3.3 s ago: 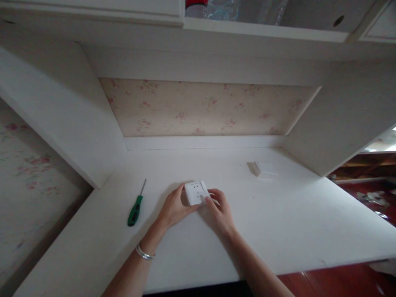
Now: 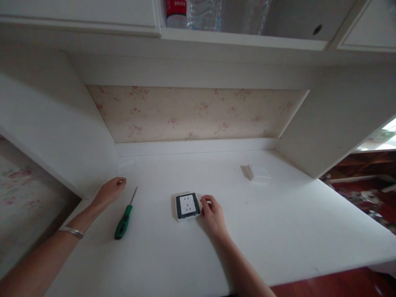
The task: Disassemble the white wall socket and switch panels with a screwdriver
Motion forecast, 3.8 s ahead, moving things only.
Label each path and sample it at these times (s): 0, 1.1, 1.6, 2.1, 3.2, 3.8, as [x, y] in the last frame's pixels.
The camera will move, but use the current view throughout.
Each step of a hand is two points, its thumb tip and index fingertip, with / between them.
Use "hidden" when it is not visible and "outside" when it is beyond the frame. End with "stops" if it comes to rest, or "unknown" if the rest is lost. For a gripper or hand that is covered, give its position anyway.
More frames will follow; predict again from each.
green-handled screwdriver: [124, 220] [124, 220] [117, 219] [195, 181] [172, 184] [171, 186]
right hand: [203, 199]/[201, 201] [133, 233]/[127, 224] [114, 226]/[109, 228] [192, 175]/[196, 168] [168, 171]/[165, 181] [164, 188]/[169, 179]

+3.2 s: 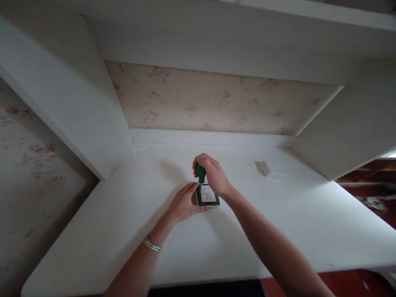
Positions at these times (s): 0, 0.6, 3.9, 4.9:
square wall socket box: [208, 196] hidden [221, 215] [208, 195]
right hand: [200, 158]/[196, 168] [196, 175]/[196, 167] [200, 177]/[205, 169] [196, 177]/[202, 167]

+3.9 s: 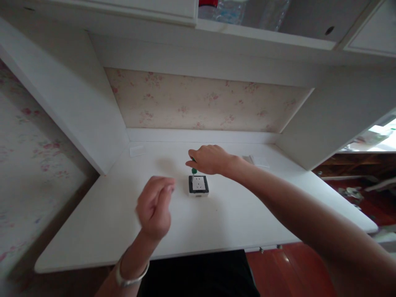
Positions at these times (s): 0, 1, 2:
left hand: [166, 189]/[171, 183] [197, 193]/[194, 176] [197, 194]/[192, 175]

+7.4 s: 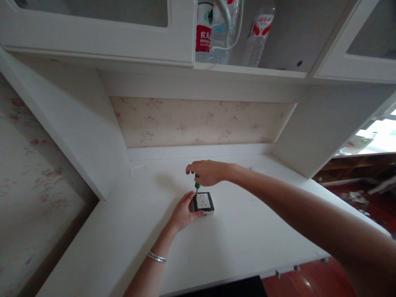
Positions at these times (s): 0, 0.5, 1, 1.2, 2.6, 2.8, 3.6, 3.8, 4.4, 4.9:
green-handled screwdriver: [197, 181] [195, 181] [197, 181] [198, 184] [206, 176] [216, 177] [220, 178] [222, 176] [219, 173] [223, 176]
right hand: [196, 179]/[188, 174] [192, 182]/[188, 178] [196, 182]/[189, 178] [194, 179]/[193, 178] [214, 175]/[205, 175] [222, 177]/[214, 176] [216, 172]/[218, 174] [220, 170]/[221, 170] [215, 169]/[217, 163] [227, 162]/[221, 170]

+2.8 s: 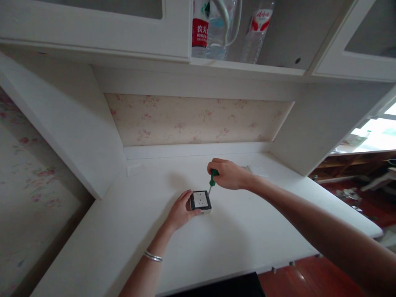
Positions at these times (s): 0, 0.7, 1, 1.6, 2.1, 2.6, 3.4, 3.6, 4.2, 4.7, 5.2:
right hand: [219, 176]/[211, 175] [213, 171]/[216, 173] [217, 169]/[219, 169] [213, 168]/[214, 162] [224, 161]/[218, 169] [222, 161]/[219, 169] [218, 164]/[215, 172] [215, 165]/[213, 172] [209, 162]/[209, 169] [202, 173]/[207, 179] [203, 164]/[202, 169]

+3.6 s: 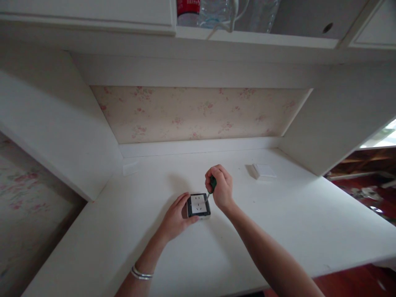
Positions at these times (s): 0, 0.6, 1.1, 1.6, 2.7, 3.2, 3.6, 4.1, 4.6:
green-handled screwdriver: [212, 184] [210, 181] [205, 186] [202, 186] [207, 189] [205, 184] [206, 188] [207, 183] [208, 184]
right hand: [213, 169]/[211, 177] [205, 166]/[206, 174] [197, 179]/[202, 186] [197, 169]/[197, 174] [203, 159]/[198, 169] [191, 164]/[194, 167] [199, 179]/[208, 181] [205, 187]/[200, 180] [200, 181]/[207, 178]

